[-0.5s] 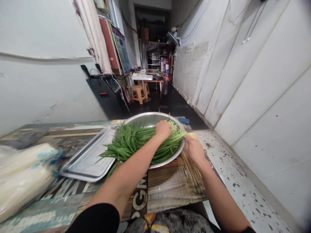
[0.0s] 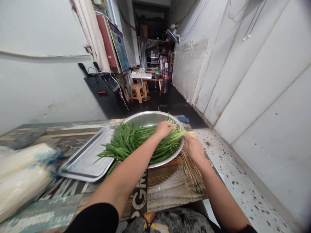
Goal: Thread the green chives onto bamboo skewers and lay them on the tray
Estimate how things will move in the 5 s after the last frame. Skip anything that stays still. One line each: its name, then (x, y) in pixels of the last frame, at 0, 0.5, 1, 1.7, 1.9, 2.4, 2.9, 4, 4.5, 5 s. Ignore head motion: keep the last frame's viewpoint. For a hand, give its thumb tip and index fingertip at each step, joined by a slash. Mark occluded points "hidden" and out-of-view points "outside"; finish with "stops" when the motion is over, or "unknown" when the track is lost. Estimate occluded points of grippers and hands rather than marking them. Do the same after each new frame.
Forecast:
left hand: (173, 127)/(175, 127) (174, 128)/(175, 128) (173, 128)/(175, 127) (174, 128)/(175, 127) (174, 128)/(175, 127) (177, 132)/(180, 132) (169, 130)/(172, 128) (172, 129)/(173, 127) (172, 130)/(175, 127) (170, 127)/(170, 126)

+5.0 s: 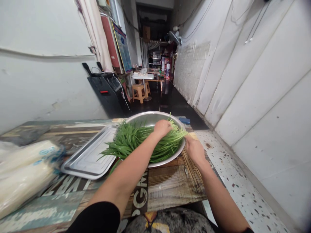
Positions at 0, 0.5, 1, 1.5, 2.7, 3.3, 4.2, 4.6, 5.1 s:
left hand: (172, 127)/(171, 127) (169, 131)/(170, 128) (171, 127)/(172, 130) (174, 128)/(176, 128) (174, 127)/(176, 128) (175, 130)/(180, 131) (170, 127)/(171, 129) (173, 130)/(176, 128) (174, 127)/(176, 127)

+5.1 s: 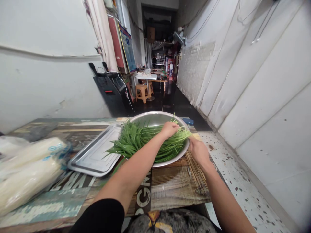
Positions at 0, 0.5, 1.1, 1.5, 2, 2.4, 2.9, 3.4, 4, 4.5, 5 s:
left hand: (178, 128)/(180, 128) (177, 128)/(180, 128) (177, 129)/(180, 128) (177, 128)/(179, 127) (177, 129)/(179, 128) (177, 130)/(180, 128) (178, 130)/(180, 129) (172, 132)/(172, 132) (179, 129)/(179, 129) stops

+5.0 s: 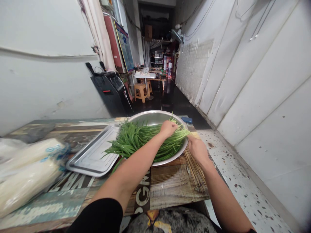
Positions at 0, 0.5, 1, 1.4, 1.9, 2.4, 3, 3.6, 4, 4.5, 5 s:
left hand: (177, 127)/(178, 127) (178, 132)/(184, 132) (172, 131)/(171, 130) (170, 129)/(171, 126) (176, 128)/(177, 127) (177, 128)/(177, 126) (177, 128)/(178, 127) (178, 129)/(180, 128) (171, 127)/(172, 128) (175, 128)/(176, 129) (177, 128)/(178, 128)

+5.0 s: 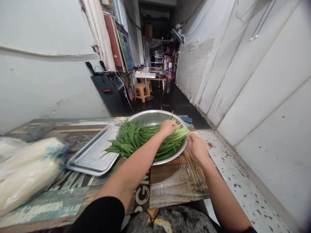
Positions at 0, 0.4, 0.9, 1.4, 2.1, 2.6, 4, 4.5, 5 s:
left hand: (177, 127)/(178, 128) (177, 128)/(178, 127) (176, 129)/(179, 129) (171, 128)/(171, 128) (173, 129)/(172, 128) (175, 127)/(178, 126) (176, 127)/(177, 126) (176, 128)/(177, 126) (171, 127)/(173, 125)

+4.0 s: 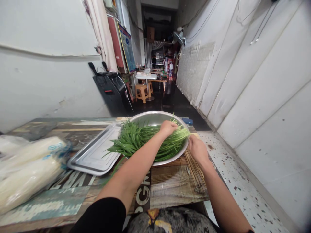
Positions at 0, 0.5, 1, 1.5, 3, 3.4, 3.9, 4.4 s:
left hand: (176, 129)/(177, 127) (177, 129)/(178, 128) (172, 128)/(174, 126) (173, 128)/(174, 128) (178, 128)/(179, 128) (178, 128)/(179, 128) (173, 129)/(179, 128) (173, 131)/(172, 131)

